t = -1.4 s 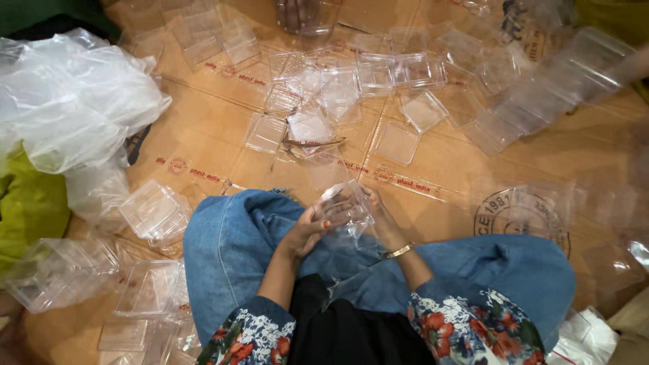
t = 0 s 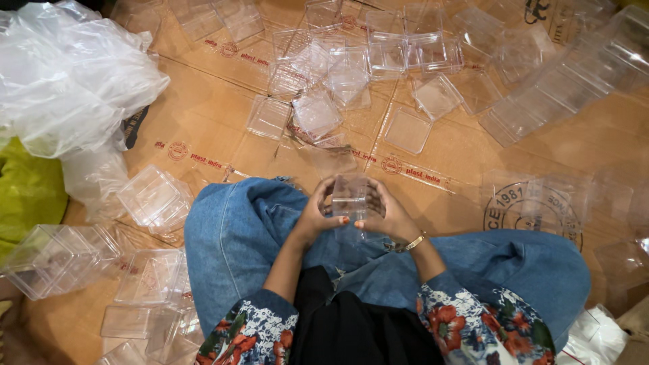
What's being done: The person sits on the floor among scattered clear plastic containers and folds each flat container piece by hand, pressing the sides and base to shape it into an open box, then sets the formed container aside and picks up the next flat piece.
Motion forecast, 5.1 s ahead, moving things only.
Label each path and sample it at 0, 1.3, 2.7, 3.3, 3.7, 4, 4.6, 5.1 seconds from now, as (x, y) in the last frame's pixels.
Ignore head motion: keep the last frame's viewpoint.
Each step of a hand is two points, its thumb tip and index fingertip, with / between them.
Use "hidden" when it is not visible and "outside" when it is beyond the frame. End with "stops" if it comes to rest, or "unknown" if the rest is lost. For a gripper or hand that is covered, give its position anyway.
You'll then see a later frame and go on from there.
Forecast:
clear plastic box: (350, 199) (376, 213) (98, 236) (101, 250) stops
long stack of clear plastic containers: (563, 81) (563, 81) (563, 81) (563, 81) (565, 79) (567, 78) (572, 92) (478, 131)
left hand: (348, 221)/(340, 176) (363, 228)/(337, 202) (77, 200)/(91, 189) (272, 199)/(226, 182) (291, 171)/(259, 151) (282, 190)/(246, 173) (275, 208)/(234, 192) (495, 112)/(444, 60)
right hand: (357, 225)/(362, 179) (396, 198)/(394, 213) (405, 196)/(407, 174) (553, 105)/(576, 101) (518, 111)/(537, 88) (516, 104)/(553, 93) (493, 141)/(529, 118) (436, 199)/(440, 161)

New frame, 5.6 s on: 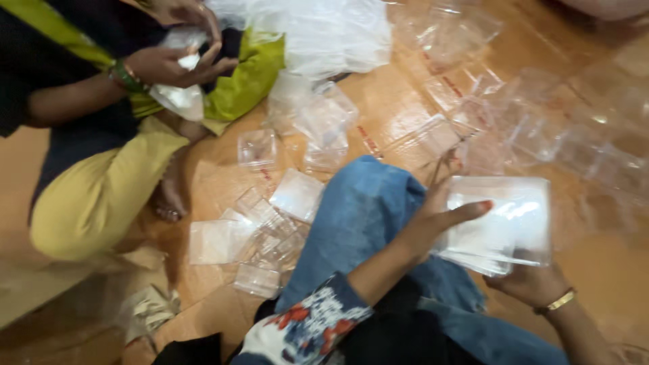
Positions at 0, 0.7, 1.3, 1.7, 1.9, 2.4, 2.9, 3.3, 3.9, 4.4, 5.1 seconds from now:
long stack of clear plastic containers: (495, 223) (179, 117) (198, 98) (229, 128) stops
clear plastic box: hidden hidden hidden hidden hidden (487, 230) (482, 201) (464, 201) (455, 231) (462, 239) (462, 238)
flat clear plastic lid: (533, 218) (533, 218) (533, 218) (533, 218) (533, 218) (533, 218) (533, 218) (527, 214) (445, 225) (463, 233) (442, 231)
left hand: (482, 209)/(478, 184) (103, 65)/(138, 55) (146, 36)/(159, 35) (321, 153)/(303, 133) (468, 228)/(471, 206) (474, 239)/(469, 207) (469, 195)/(471, 185) (457, 198)/(453, 192) (460, 221)/(453, 205) (467, 220)/(470, 213) (463, 213)/(471, 210)
right hand: (488, 275)/(485, 245) (232, 131)/(220, 72) (284, 191)/(283, 161) outside (633, 290)/outside (497, 243)/(504, 211) (508, 204)/(514, 197) (558, 209)/(561, 207) (467, 235)/(492, 222) (481, 237)/(505, 227) (461, 246)/(475, 227)

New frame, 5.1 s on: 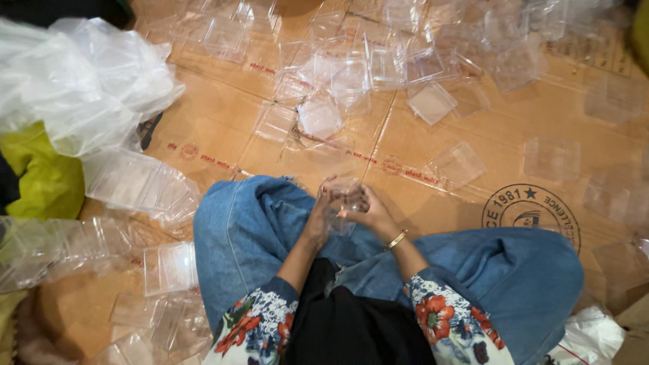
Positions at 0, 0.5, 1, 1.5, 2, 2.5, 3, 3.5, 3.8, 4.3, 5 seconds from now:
clear plastic box: (342, 206) (345, 209) (342, 209) (347, 203) (343, 205) (342, 212) (351, 203) (353, 198) (345, 201) (350, 196) (350, 190)
flat clear plastic lid: (348, 195) (350, 202) (346, 202) (358, 198) (353, 205) (352, 210) (357, 198) (359, 192) (375, 186) (358, 194) (357, 189)
left hand: (324, 188)/(336, 176) (324, 191)/(335, 178) (326, 202)/(331, 176) (326, 185)/(351, 187) (331, 181)/(353, 186) (332, 185)/(350, 188) (322, 184)/(351, 179) (340, 191)/(344, 170) (336, 186)/(343, 172) (331, 185)/(340, 172) (335, 182)/(342, 168)
right hand: (344, 215)/(350, 187) (345, 220)/(351, 188) (344, 228)/(351, 183) (348, 226)/(362, 167) (346, 235)/(354, 178) (345, 240)/(352, 184) (348, 229)/(358, 180) (351, 220)/(363, 175) (356, 205)/(375, 164) (345, 219)/(361, 176) (350, 214)/(360, 167)

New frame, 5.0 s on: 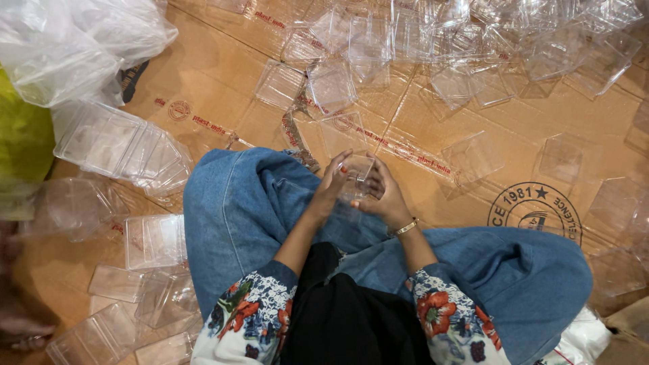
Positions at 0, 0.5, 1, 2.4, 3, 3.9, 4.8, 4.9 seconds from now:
clear plastic box: (357, 179) (358, 180) (369, 193) (351, 190) (354, 179) (375, 180) (359, 182) (359, 184)
flat clear plastic lid: (360, 173) (362, 173) (374, 190) (355, 188) (356, 178) (378, 179) (362, 177) (362, 179)
left hand: (343, 170)/(350, 153) (358, 182)/(349, 154) (371, 229)/(349, 178) (353, 203)/(334, 167) (357, 198)/(331, 158) (381, 196)/(369, 165) (346, 194)/(346, 157) (348, 195)/(348, 158)
right hand: (354, 206)/(369, 153) (366, 182)/(381, 152) (392, 163)/(366, 173) (360, 202)/(364, 166) (347, 193)/(368, 160) (413, 157)/(385, 166) (356, 203)/(377, 151) (358, 207)/(376, 152)

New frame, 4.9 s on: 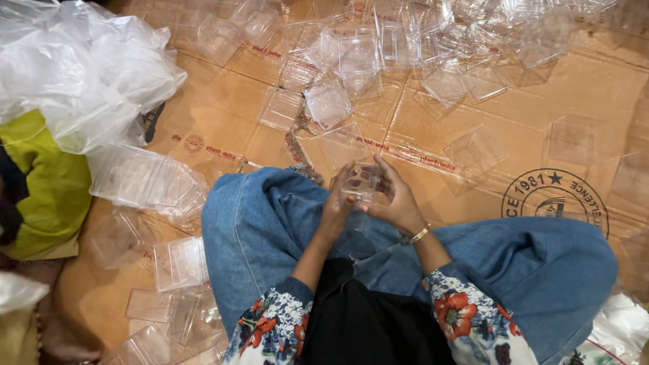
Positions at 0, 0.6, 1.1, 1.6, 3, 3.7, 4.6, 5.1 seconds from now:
clear plastic box: (362, 187) (362, 183) (365, 193) (330, 243) hidden hidden hidden hidden
flat clear plastic lid: (364, 181) (364, 178) (363, 186) (329, 237) hidden hidden hidden hidden
clear plastic box: (473, 155) (473, 155) (473, 155) (473, 155) (473, 155) (473, 155) (461, 147) (365, 198)
left hand: (351, 198)/(350, 164) (357, 192)/(350, 162) (359, 197)/(348, 171) (334, 259)/(315, 233) (293, 201)/(292, 196) (319, 196)/(316, 190) (365, 198)/(363, 182) (335, 171)/(353, 163)
right hand: (363, 208)/(376, 155) (363, 207)/(376, 149) (389, 165)/(367, 164) (385, 186)/(361, 188) outside (577, 157)/(592, 145) (436, 161)/(458, 128) (387, 181)/(367, 169)

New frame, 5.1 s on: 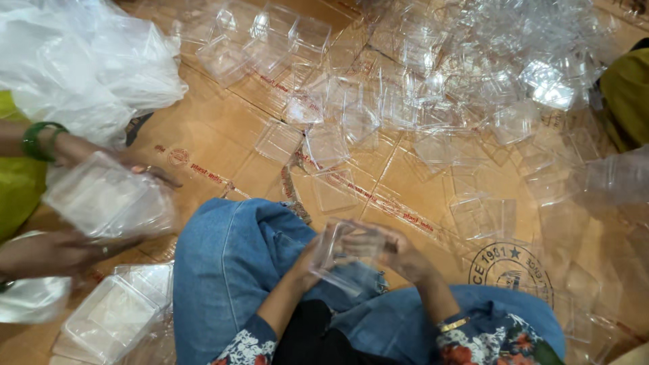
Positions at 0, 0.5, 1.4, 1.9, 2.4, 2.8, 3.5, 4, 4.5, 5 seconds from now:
clear plastic box: (350, 255) (344, 234) (334, 241) (324, 259) (337, 251) (336, 254) (336, 249) (329, 246) (363, 256) (352, 266)
flat clear plastic lid: (436, 148) (420, 144) (393, 200) (338, 250) (358, 225) (352, 236) (339, 237) (329, 231) (367, 249) (354, 256)
left hand: (328, 227)/(344, 219) (332, 219)/(347, 206) (323, 235)/(339, 227) (349, 253)/(340, 221) (346, 258)/(337, 223) (333, 250)/(337, 229) (327, 253)/(333, 227) (333, 256)/(326, 225) (361, 293)/(352, 248) (365, 301)/(350, 253)
right hand: (383, 251)/(361, 231) (407, 142)/(432, 124) (390, 219)/(402, 212) (319, 304)/(332, 256) (348, 273)/(382, 230) (350, 257)/(366, 230) (339, 273)/(347, 236) (359, 249)/(349, 231) (393, 234)/(368, 236) (366, 244)/(361, 242)

